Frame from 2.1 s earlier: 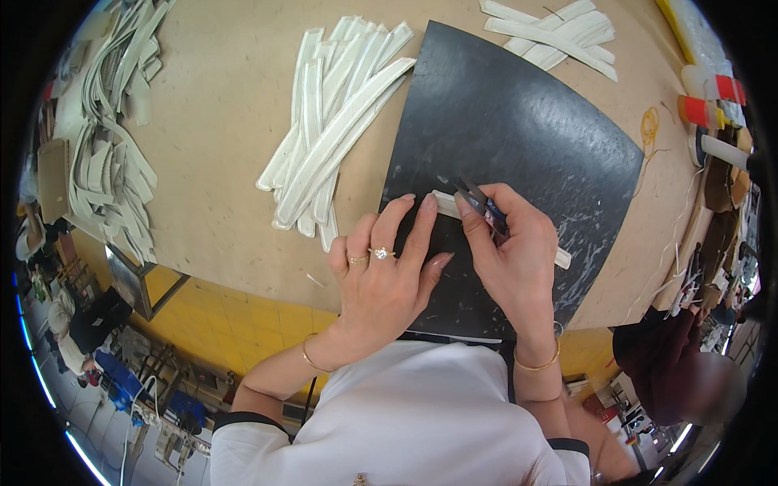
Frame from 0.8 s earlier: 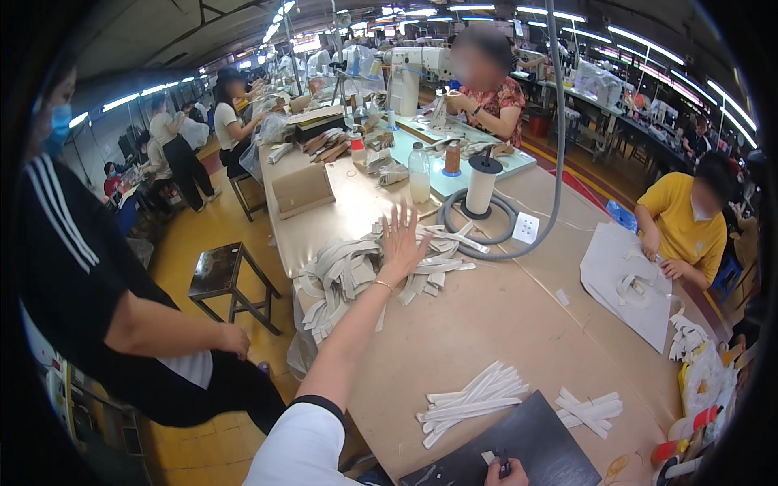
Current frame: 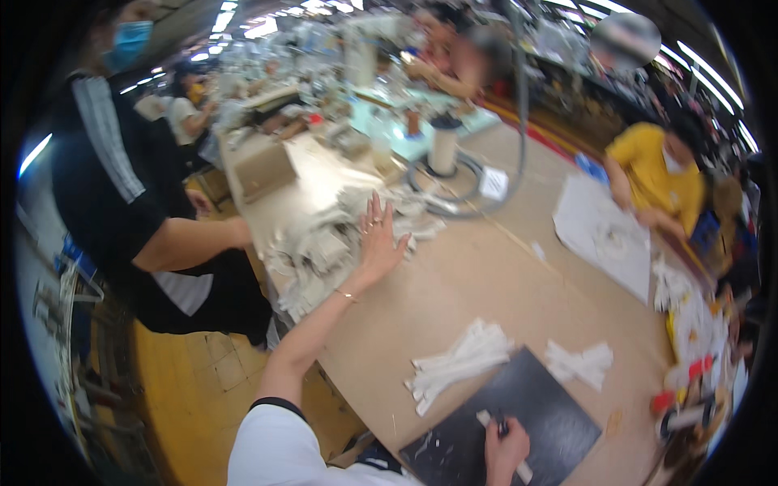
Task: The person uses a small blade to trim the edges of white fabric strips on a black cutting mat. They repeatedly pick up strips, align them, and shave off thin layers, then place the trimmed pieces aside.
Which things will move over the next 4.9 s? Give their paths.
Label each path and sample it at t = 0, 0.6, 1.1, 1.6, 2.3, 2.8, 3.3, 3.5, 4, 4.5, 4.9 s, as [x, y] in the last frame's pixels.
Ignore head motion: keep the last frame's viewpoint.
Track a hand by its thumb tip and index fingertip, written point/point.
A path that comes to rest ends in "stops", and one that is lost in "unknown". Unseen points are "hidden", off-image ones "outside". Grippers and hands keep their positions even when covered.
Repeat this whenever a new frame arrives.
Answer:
dark thread snips: [502, 424] [494, 429] [497, 429] [507, 447] [511, 452] stops
thin white tape: hidden outside outside [490, 429] [493, 431] [492, 433] [491, 438] stops
left hand: [407, 235]/[385, 200] [449, 417]/[469, 395] [452, 451]/[460, 435] [455, 448]/[478, 422] [458, 433]/[482, 410] [462, 430]/[481, 416] [456, 425]/[480, 409] [454, 426]/[482, 412] [452, 429]/[481, 416] [447, 433]/[478, 421] [448, 440]/[488, 432]
right hand: [492, 422]/[500, 422] [488, 426]/[493, 428] [490, 422]/[493, 427] [497, 441]/[498, 445] [501, 443]/[501, 448] stops

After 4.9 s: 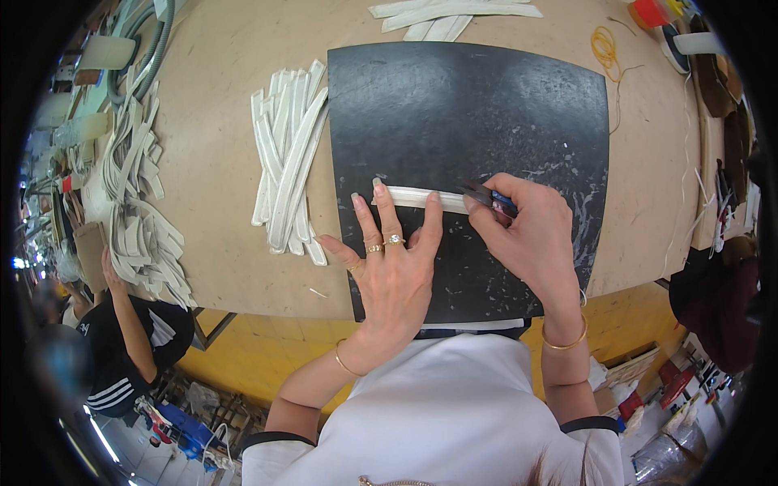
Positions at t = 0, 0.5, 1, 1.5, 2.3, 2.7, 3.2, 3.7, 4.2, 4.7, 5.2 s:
dark thread snips: [494, 199] [474, 192] [471, 189] [529, 205] [533, 209] [530, 213] [527, 211] [532, 216] [550, 230] [542, 238] [446, 190]
white fabric strip: [457, 203] [445, 193] [441, 192] [444, 194] [446, 196] [446, 196] [448, 198] [451, 197] [450, 195] [441, 201] [424, 189]
thin white tape: [452, 198] [577, 294] [577, 296] [479, 197] [485, 200] [485, 201] [488, 202] [489, 204] [542, 299] [529, 296] [432, 253]
left hand: [402, 243]/[433, 194] [415, 234]/[419, 183] [416, 244]/[439, 195] [417, 238]/[420, 187] [413, 235]/[419, 184] [437, 244]/[461, 196] [462, 256]/[476, 208] [462, 260]/[458, 202] [464, 258]/[456, 202] [435, 258]/[415, 206] [440, 259]/[417, 203]
right hand: [474, 202]/[483, 205] [460, 191]/[470, 192] [452, 193]/[461, 192] [503, 201]/[513, 216] [509, 208]/[517, 218] [506, 207]/[517, 217] [507, 212]/[516, 215] [508, 217]/[516, 218] [514, 222]/[520, 231] [494, 235]/[505, 234] [413, 205]/[441, 202]

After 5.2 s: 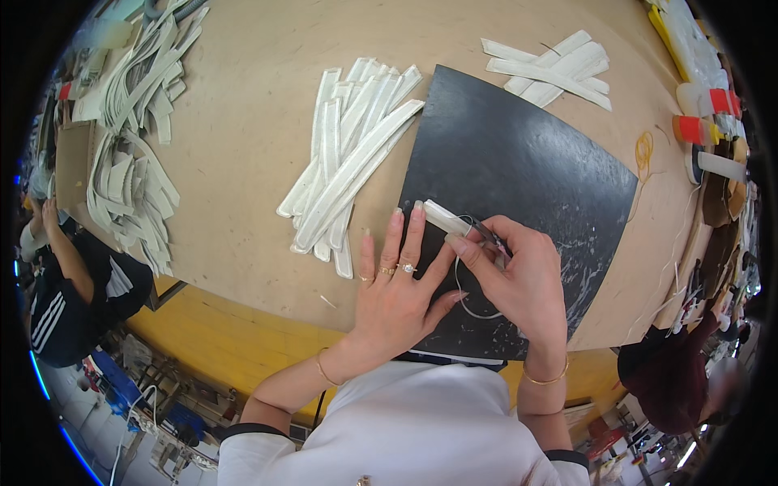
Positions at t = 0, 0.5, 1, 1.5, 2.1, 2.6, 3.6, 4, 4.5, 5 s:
dark thread snips: [490, 238] [501, 255] [498, 239] [483, 248] [485, 253] [486, 254] [510, 272] [506, 267] [510, 275] [510, 279]
white fabric strip: [466, 228] [467, 231] [464, 234] [462, 240] [449, 241] [451, 242] [466, 258] [467, 253] stops
thin white tape: [461, 292] [465, 291] [470, 288] [460, 236] [513, 287] [555, 331] [472, 255] [563, 347] [568, 353] [571, 353]
left hand: [455, 294]/[453, 239] [453, 297]/[450, 239] [405, 255]/[435, 207] [409, 257]/[434, 218] [411, 260]/[427, 227] [404, 272]/[431, 226] [401, 278]/[447, 245] [412, 275]/[458, 245] [419, 282]/[454, 237] [434, 277]/[453, 235]
right hand: [459, 243]/[478, 246] [463, 243]/[479, 249] [464, 226]/[480, 250] [455, 257]/[481, 252] [457, 238]/[479, 266] [463, 243]/[475, 261] [491, 264]/[501, 280] [489, 264]/[495, 271] [490, 272]/[498, 277] [491, 276]/[495, 283]

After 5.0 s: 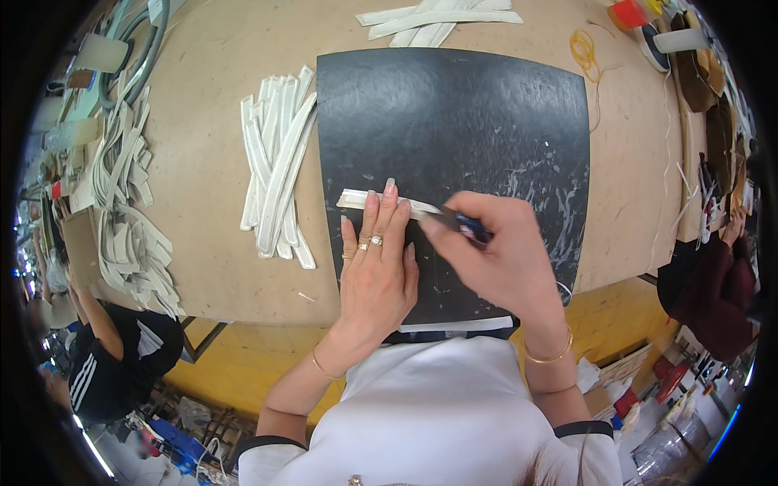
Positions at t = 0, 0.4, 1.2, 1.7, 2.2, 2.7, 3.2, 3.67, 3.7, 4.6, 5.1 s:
dark thread snips: [463, 225] [523, 239] [547, 257] [558, 258] [552, 255] [545, 255] [543, 256] [546, 232] [547, 234] [540, 258] [537, 270]
white fabric strip: [421, 210] [425, 215] [428, 217] [428, 217] [426, 219] [424, 221] [423, 222] [436, 227] [436, 227] [435, 227] [476, 195]
thin white tape: [564, 289] [474, 224] [518, 247] [528, 247] [526, 244] [526, 243] [528, 243] [534, 213] [534, 213] [521, 219] [524, 213]
left hand: [400, 249]/[401, 202] [400, 248]/[404, 202] [432, 261]/[447, 223] [439, 264]/[447, 216] [458, 273]/[469, 230] [483, 286]/[486, 233] [488, 289]/[499, 238] [487, 254]/[504, 213] [481, 252]/[504, 213] [472, 245]/[502, 213] [454, 217]/[489, 177]
right hand: [439, 227]/[451, 234] [495, 232]/[506, 249] [524, 253]/[529, 265] [534, 251]/[541, 268] [532, 252]/[537, 258] [531, 252]/[537, 255] [531, 256]/[538, 255] [537, 229]/[544, 216] [537, 229]/[544, 216] [529, 256]/[516, 224] [535, 277]/[537, 227]

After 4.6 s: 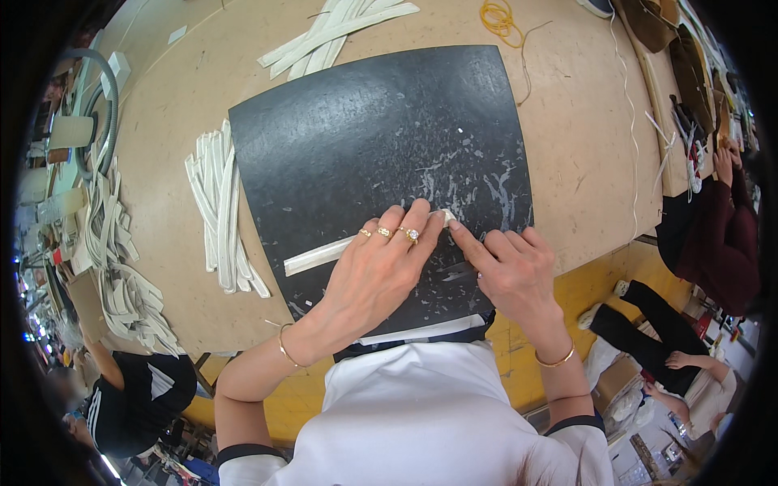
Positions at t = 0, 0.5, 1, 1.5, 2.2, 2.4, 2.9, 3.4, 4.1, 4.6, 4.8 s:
dark thread snips: [492, 251] [492, 264] hidden hidden hidden hidden hidden [371, 164] [407, 202] stops
white fabric strip: [367, 241] [402, 200] [360, 232] [369, 237] [364, 216] [355, 211] [441, 220] [407, 223] [385, 217] stops
thin white tape: [449, 216] [454, 208] [465, 164] [465, 164] [479, 179] [475, 178] [501, 207] [525, 228] [516, 224] stops
left hand: [410, 251]/[434, 213] [386, 227]/[411, 180] [363, 199]/[358, 150] [341, 207]/[317, 165] [341, 209]/[313, 163] [341, 218]/[320, 174] [409, 264]/[380, 217] [360, 244]/[343, 209] [367, 246]/[353, 211] stops
right hand: [481, 250]/[455, 221] [494, 270]/[482, 219] [617, 229]/[636, 204] [362, 170]/[370, 142] [308, 150]/[317, 135] [291, 148]/[310, 144] [310, 175]/[329, 164] [350, 169]/[383, 174] [382, 209]/[404, 213] stops

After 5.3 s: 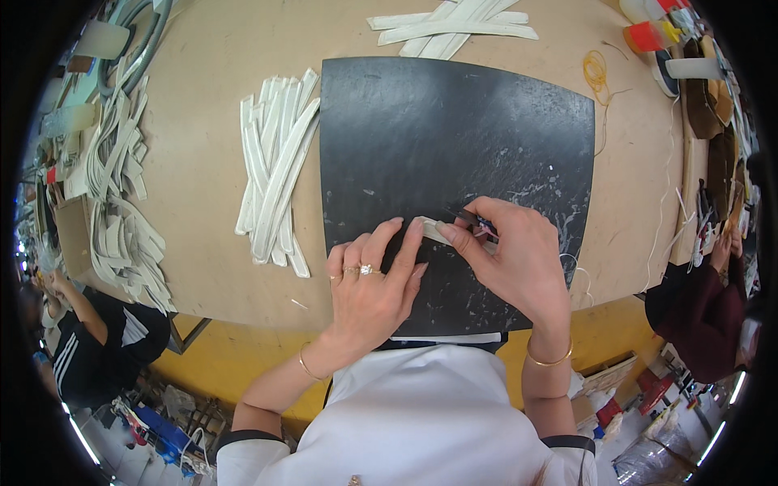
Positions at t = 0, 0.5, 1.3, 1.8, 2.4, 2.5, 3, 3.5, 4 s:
dark thread snips: [477, 224] [471, 232] [466, 216] [472, 226] [468, 228] [466, 227] [630, 288] [569, 268] [466, 237]
white fabric strip: [442, 233] [484, 250] [473, 243] [477, 246] [474, 245] [474, 245] stops
thin white tape: [575, 265] [576, 278] [571, 273] [574, 271] [571, 266] [570, 266] [586, 265] [486, 218] hidden
left hand: [416, 266]/[419, 225] [418, 261]/[419, 220] [415, 259]/[420, 231] [411, 259]/[421, 230] [412, 258]/[421, 229] [410, 259]/[423, 227] [407, 267]/[414, 226] [425, 285]/[418, 236] [437, 292]/[426, 250]
right hand: [448, 227]/[468, 227] [443, 230]/[462, 232] [429, 215]/[457, 227] [446, 224]/[463, 234] [447, 229]/[460, 233] [446, 228]/[459, 233] [608, 278]/[608, 282] [510, 250]/[520, 229] [455, 242]/[465, 229]

